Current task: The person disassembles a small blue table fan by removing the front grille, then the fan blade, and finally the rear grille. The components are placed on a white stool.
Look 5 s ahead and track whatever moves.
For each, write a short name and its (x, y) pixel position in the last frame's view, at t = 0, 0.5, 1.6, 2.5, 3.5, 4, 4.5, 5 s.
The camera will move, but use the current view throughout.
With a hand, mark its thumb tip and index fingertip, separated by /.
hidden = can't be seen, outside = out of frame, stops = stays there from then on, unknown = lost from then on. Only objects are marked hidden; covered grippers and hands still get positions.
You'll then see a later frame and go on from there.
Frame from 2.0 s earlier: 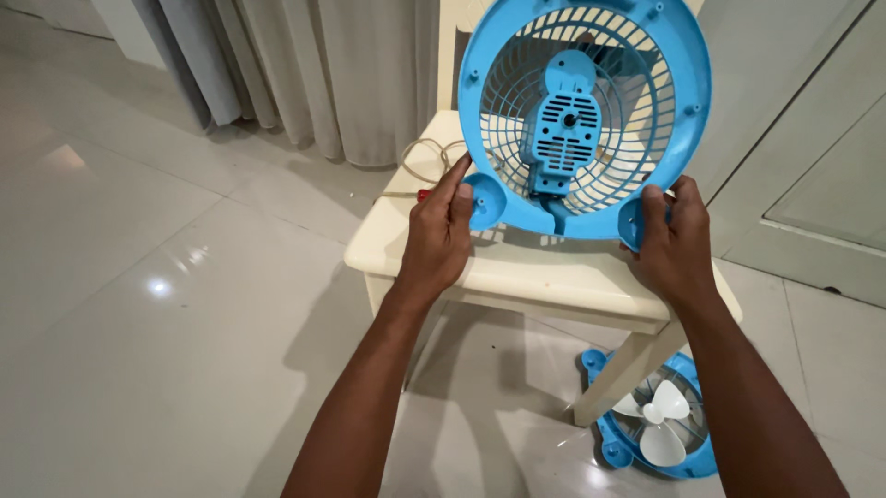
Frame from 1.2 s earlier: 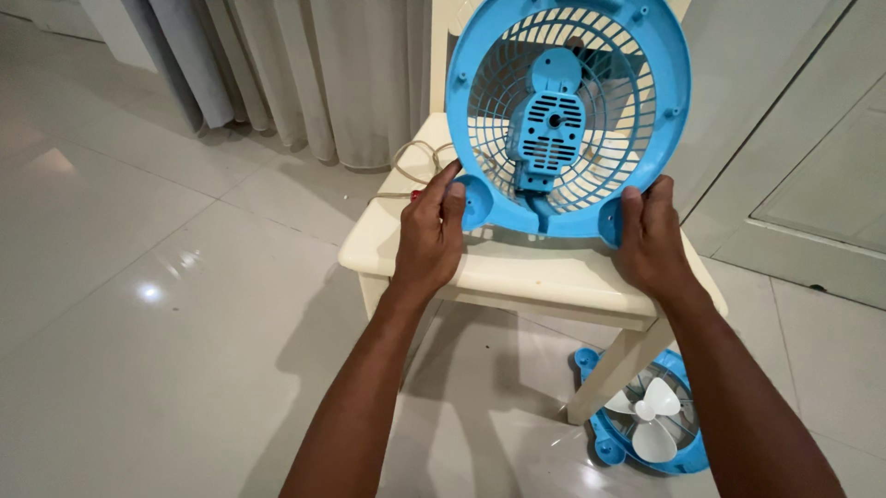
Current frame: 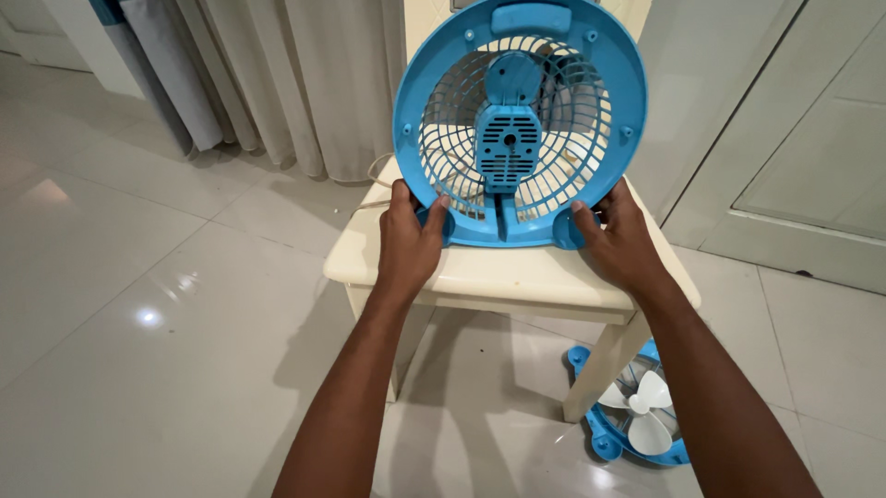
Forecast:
blue fan housing with rear grille and motor: (516, 127) (510, 125) (490, 182) (492, 172) (511, 124) stops
white three-blade fan propeller: (640, 407) (640, 407) (638, 398) (654, 387) (725, 249) (615, 215) (607, 225) (602, 232)
left hand: (443, 197)/(426, 192) (443, 198)/(430, 188) (453, 203)/(445, 186) (454, 202)/(444, 184) (442, 198)/(425, 191) stops
right hand: (575, 204)/(582, 174) (596, 191)/(635, 155) (651, 408)/(668, 393) (651, 403)/(660, 382) (732, 265)/(718, 239) (640, 238)/(633, 199) (622, 248)/(625, 202) (625, 249)/(627, 208)

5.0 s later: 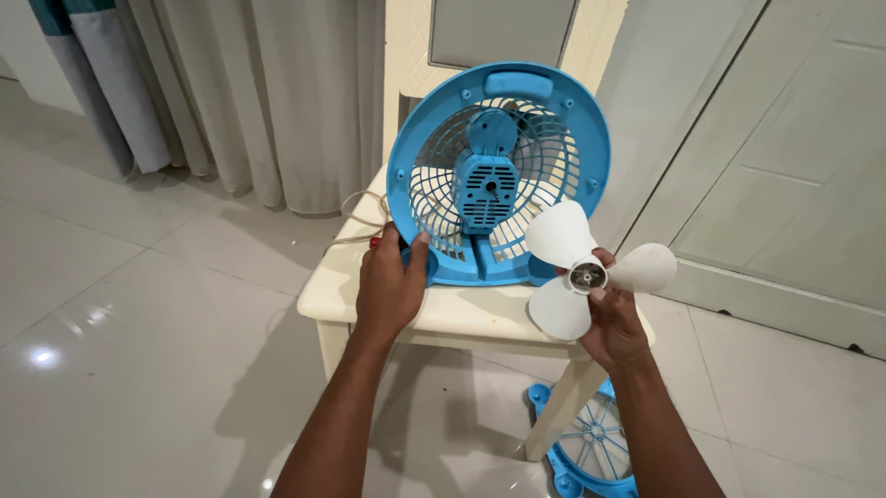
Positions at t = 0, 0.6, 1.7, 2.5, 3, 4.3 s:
white three-blade fan propeller: (587, 275) (587, 278) (583, 228) (566, 230) (572, 225) (562, 227)
left hand: (425, 234)/(417, 233) (425, 235)/(416, 234) (428, 233)/(416, 226) (442, 245)/(410, 203) (448, 246)/(421, 214) (413, 159)/(461, 162)
right hand: (595, 290)/(594, 252) (593, 294)/(594, 256) (562, 241)/(583, 232) (548, 251)/(582, 225) (557, 241)/(582, 217) (547, 244)/(570, 220)

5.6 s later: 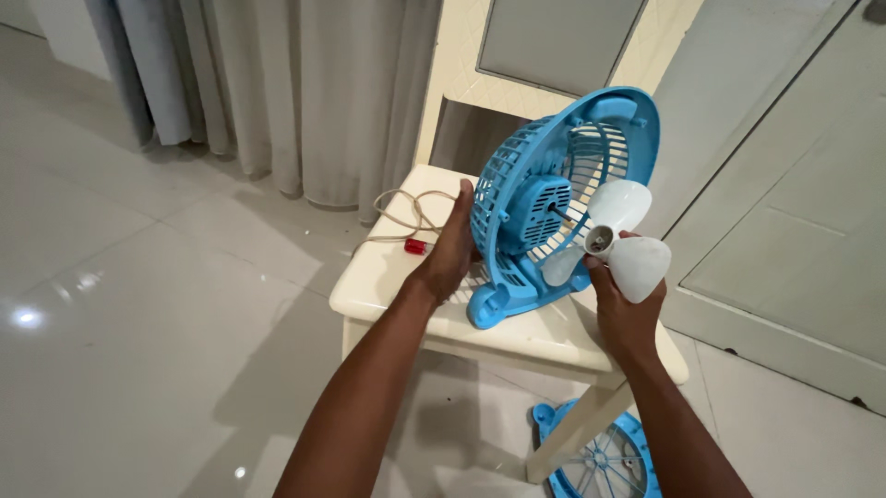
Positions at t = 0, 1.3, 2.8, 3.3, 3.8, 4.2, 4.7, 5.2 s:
white three-blade fan propeller: (608, 242) (589, 221) (565, 233) (568, 235) (566, 236) (562, 237) stops
left hand: (465, 187)/(511, 194) (479, 207)/(506, 217) (465, 181)/(508, 184) (467, 180)/(511, 183) (470, 183)/(511, 190) stops
right hand: (590, 262)/(615, 238) (584, 246)/(609, 219) (567, 259)/(575, 218) (571, 259)/(575, 217) (565, 259)/(575, 220) (563, 255)/(576, 219) (562, 249)/(579, 216) (559, 246)/(578, 215)

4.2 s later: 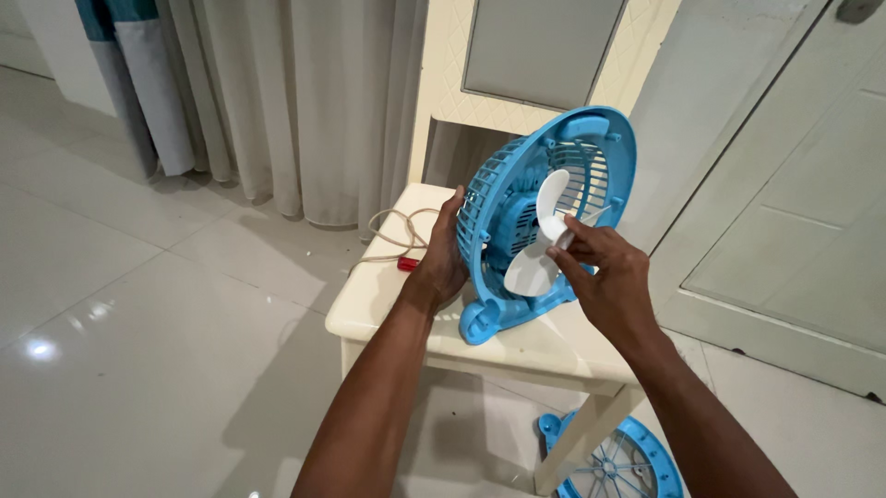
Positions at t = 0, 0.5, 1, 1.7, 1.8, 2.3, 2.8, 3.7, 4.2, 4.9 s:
left hand: (461, 188)/(502, 198) (460, 190)/(505, 197) (460, 189)/(503, 197) (456, 190)/(500, 195) (457, 189)/(500, 195) (443, 199)/(475, 209) (500, 294)/(462, 240) (457, 249)/(450, 231) (450, 246)/(448, 233) (449, 241)/(453, 245)
right hand: (553, 254)/(564, 218) (552, 248)/(566, 215) (549, 245)/(565, 214) (543, 244)/(560, 215) (543, 242)/(560, 216) (548, 243)/(568, 219) (544, 252)/(558, 235) (609, 265)/(617, 234) (585, 254)/(612, 215) (583, 260)/(604, 225)

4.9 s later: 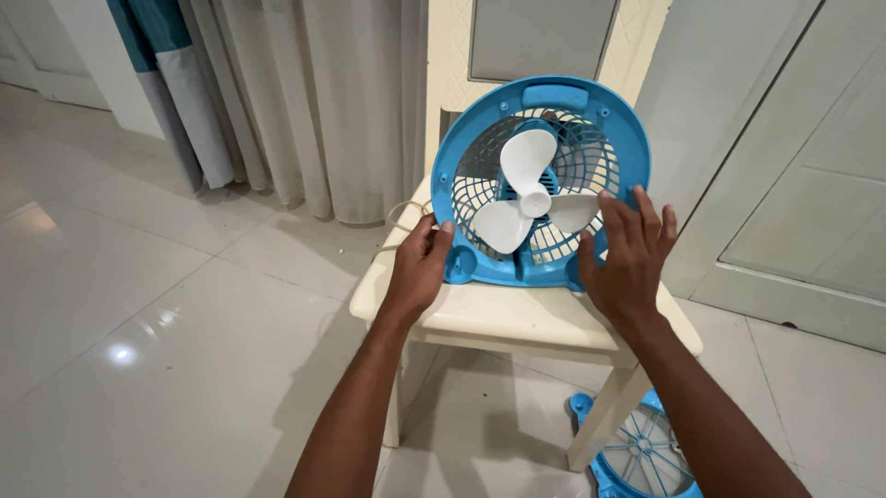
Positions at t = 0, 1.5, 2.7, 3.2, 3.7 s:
small yellow screwdriver: hidden hidden (405, 220) (427, 232) (431, 233)
left hand: (450, 224)/(456, 228) (438, 257)/(440, 244) (429, 216)/(420, 220) (455, 236)/(440, 251) (453, 234)/(443, 255)
right hand: (587, 234)/(604, 197) (600, 241)/(627, 209) (610, 236)/(625, 216) (617, 238)/(619, 217) (613, 234)/(625, 198)

